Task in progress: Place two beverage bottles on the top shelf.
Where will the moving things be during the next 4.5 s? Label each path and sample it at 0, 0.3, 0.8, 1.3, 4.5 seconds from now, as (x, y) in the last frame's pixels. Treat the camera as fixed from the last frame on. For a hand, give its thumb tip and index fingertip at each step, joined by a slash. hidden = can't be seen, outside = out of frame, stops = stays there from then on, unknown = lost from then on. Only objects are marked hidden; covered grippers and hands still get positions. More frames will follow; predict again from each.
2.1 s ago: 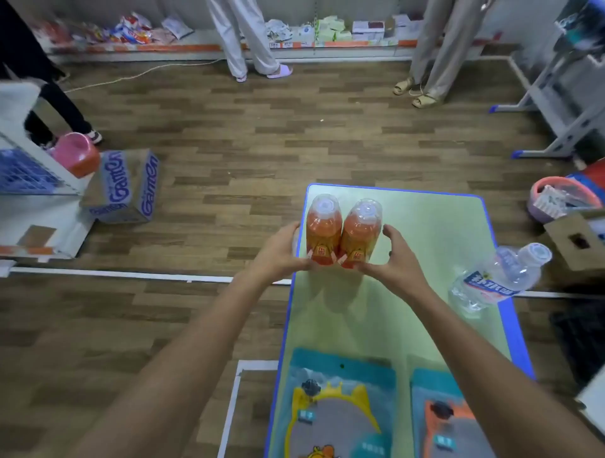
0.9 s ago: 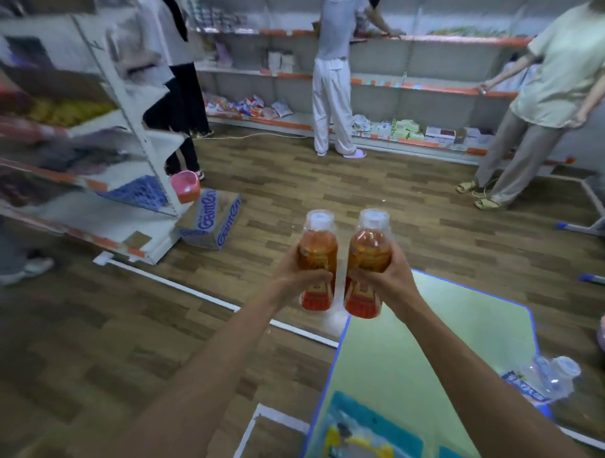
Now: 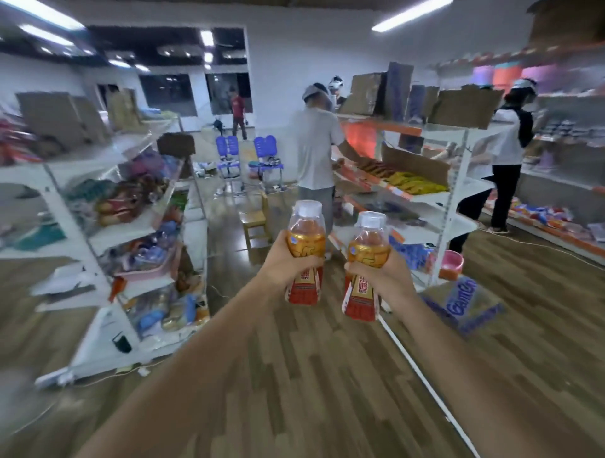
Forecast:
orange energy drink bottle: (305, 253) (233, 241) (223, 196) (223, 171) (113, 118)
orange energy drink bottle: (365, 266) (282, 245) (260, 195) (256, 167) (127, 115)
left hand: (323, 263)/(305, 239) (249, 245)/(234, 228) (235, 197)/(222, 187) (232, 169)/(222, 164) (118, 118)/(109, 118)
right hand: (345, 267)/(358, 250) (265, 249)/(280, 234) (250, 201)/(256, 190) (247, 171)/(252, 165) (123, 117)/(120, 114)

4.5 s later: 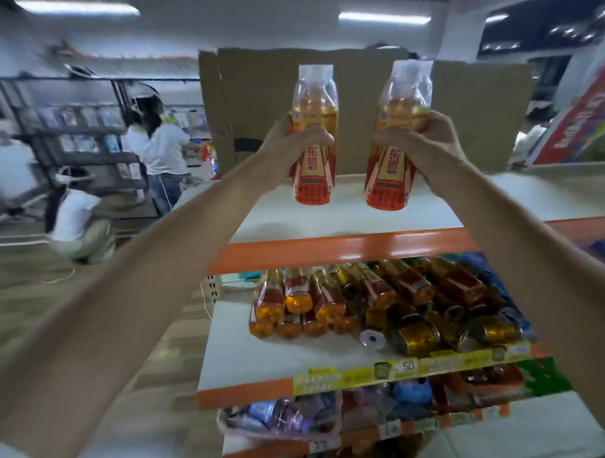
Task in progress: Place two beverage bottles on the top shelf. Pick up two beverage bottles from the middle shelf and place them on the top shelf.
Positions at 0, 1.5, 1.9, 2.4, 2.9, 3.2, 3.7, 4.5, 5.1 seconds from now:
orange energy drink bottle: (314, 137) (234, 153) (233, 148) (233, 146) (232, 144) (233, 152) stops
orange energy drink bottle: (397, 137) (265, 146) (265, 145) (265, 143) (265, 142) (266, 142) (267, 155) stops
left hand: (335, 140)/(325, 131) (245, 182)/(243, 163) (241, 176)/(237, 155) (242, 172)/(238, 160) (241, 169)/(232, 156) (229, 170)/(213, 166) (242, 181)/(229, 195) (292, 269)/(296, 273) (283, 325)/(278, 326)
right hand: (375, 140)/(382, 125) (266, 178)/(272, 154) (263, 173)/(269, 151) (261, 170)/(270, 150) (261, 170)/(276, 154) (259, 174)/(280, 168) (274, 187)/(281, 192) (292, 271)/(295, 266) (316, 331)/(321, 322)

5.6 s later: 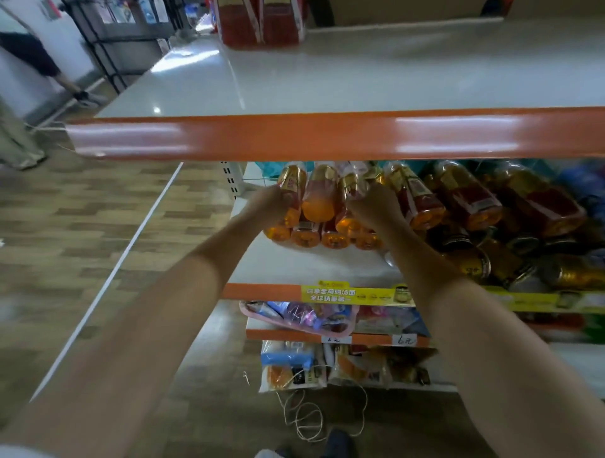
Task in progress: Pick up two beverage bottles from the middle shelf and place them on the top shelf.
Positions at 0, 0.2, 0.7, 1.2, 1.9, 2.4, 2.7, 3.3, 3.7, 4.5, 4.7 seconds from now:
orange energy drink bottle: (289, 194) (288, 195) (286, 196) (277, 193) (252, 233) (254, 232) (257, 234) (259, 233) (236, 232) (171, 281) (133, 272)
orange energy drink bottle: (352, 200) (353, 202) (352, 203) (361, 202) (304, 234) (296, 238) (295, 236) (298, 235) (301, 237) (252, 274) (229, 261)
left hand: (284, 194)/(283, 208) (292, 183)/(281, 193) (303, 187)/(284, 189) (286, 185)/(274, 189) (259, 263)/(248, 232) (269, 261)/(247, 228) (273, 260)/(256, 230) (269, 264)/(259, 230) (259, 260)/(255, 243) (199, 330)/(197, 269) (167, 321)/(141, 227)
right hand: (350, 200)/(359, 206) (342, 195)/(354, 203) (338, 195)/(358, 203) (355, 192)/(364, 202) (295, 257)/(315, 226) (283, 265)/(305, 231) (274, 259)/(300, 226) (271, 256)/(301, 232) (283, 264)/(296, 235) (227, 305)/(238, 263) (196, 296)/(219, 242)

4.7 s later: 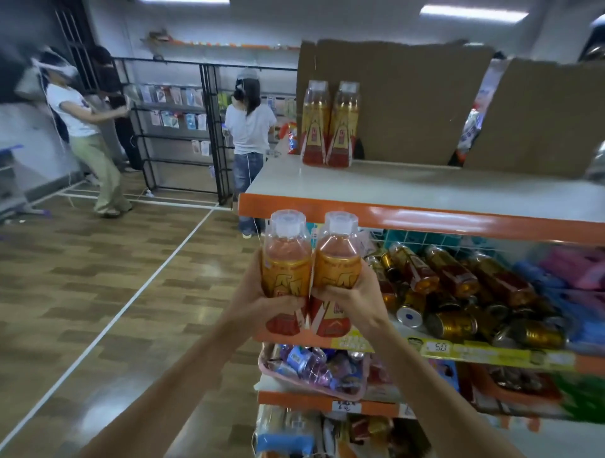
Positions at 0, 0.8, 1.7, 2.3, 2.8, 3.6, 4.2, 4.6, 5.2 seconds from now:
orange energy drink bottle: (286, 273) (312, 125) (309, 140) (309, 140) (308, 137) (309, 137) (307, 132) (309, 146) (309, 146)
orange energy drink bottle: (336, 274) (361, 139) (342, 143) (342, 144) (342, 140) (341, 141) (338, 135) (338, 148) (338, 148)
left hand: (301, 304)/(289, 250) (333, 138)/(318, 108) (323, 141)/(315, 118) (312, 163)/(303, 138) (310, 161)/(302, 135) (314, 160)/(308, 138) (311, 146)/(299, 144) (322, 147)/(308, 162) (336, 176)/(319, 191)
right hand: (314, 293)/(322, 266) (340, 147)/(352, 124) (325, 141)/(337, 127) (334, 159)/(348, 135) (332, 152)/(347, 132) (332, 153)/(349, 131) (348, 148)/(365, 138) (365, 154)/(372, 149) (371, 186)/(372, 178)

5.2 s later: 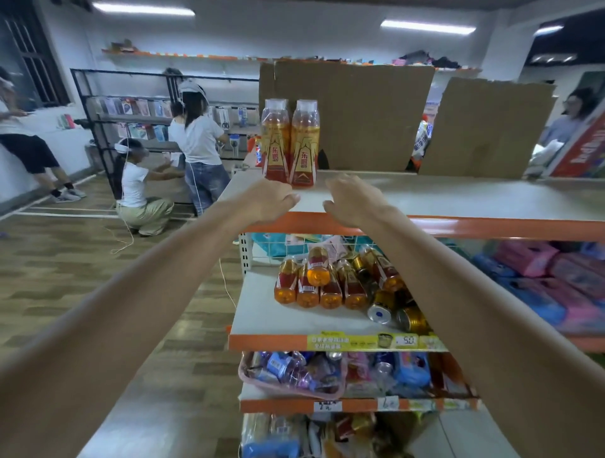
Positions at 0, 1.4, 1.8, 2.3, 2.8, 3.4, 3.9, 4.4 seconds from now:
orange energy drink bottle: (287, 280) (287, 280) (287, 280) (292, 272) (289, 274) (274, 285) (267, 288) (261, 288)
orange energy drink bottle: (319, 266) (319, 266) (319, 266) (319, 262) (317, 264) (314, 263) (308, 268) (304, 285)
left hand: (296, 190)/(281, 205) (301, 308)/(299, 312) (295, 297)/(292, 301) (294, 289)/(295, 276) (298, 285)/(298, 279) (272, 296)/(271, 287) (261, 293)/(255, 291) (253, 294)/(251, 286)
right hand: (329, 197)/(330, 190) (335, 315)/(336, 309) (335, 287)/(341, 287) (323, 266)/(331, 274) (314, 259)/(331, 264) (307, 257)/(316, 268) (302, 285)/(300, 282) (295, 314)/(313, 293)

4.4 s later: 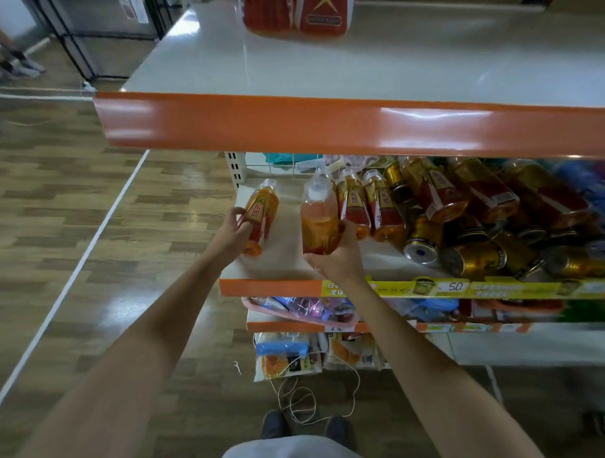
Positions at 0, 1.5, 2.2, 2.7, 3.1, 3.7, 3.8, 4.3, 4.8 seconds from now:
orange energy drink bottle: (258, 217) (262, 220) (264, 221) (267, 219) (265, 219) (253, 218) (255, 222) (285, 283) (298, 294)
orange energy drink bottle: (320, 219) (318, 228) (306, 230) (308, 228) (310, 228) (322, 229) (328, 232) (357, 291) (376, 312)
left hand: (248, 226)/(245, 212) (273, 245)/(249, 214) (268, 255)/(253, 215) (283, 246)/(260, 215) (279, 246)/(260, 215) (270, 241)/(251, 219) (271, 247)/(252, 222) (319, 322)/(285, 278) (330, 347)/(299, 281)
right hand: (306, 256)/(332, 226) (294, 257)/(328, 233) (289, 265)/(316, 234) (284, 254)/(313, 221) (282, 252)/(311, 225) (292, 248)/(317, 226) (299, 250)/(320, 230) (326, 326)/(350, 285) (339, 368)/(371, 299)

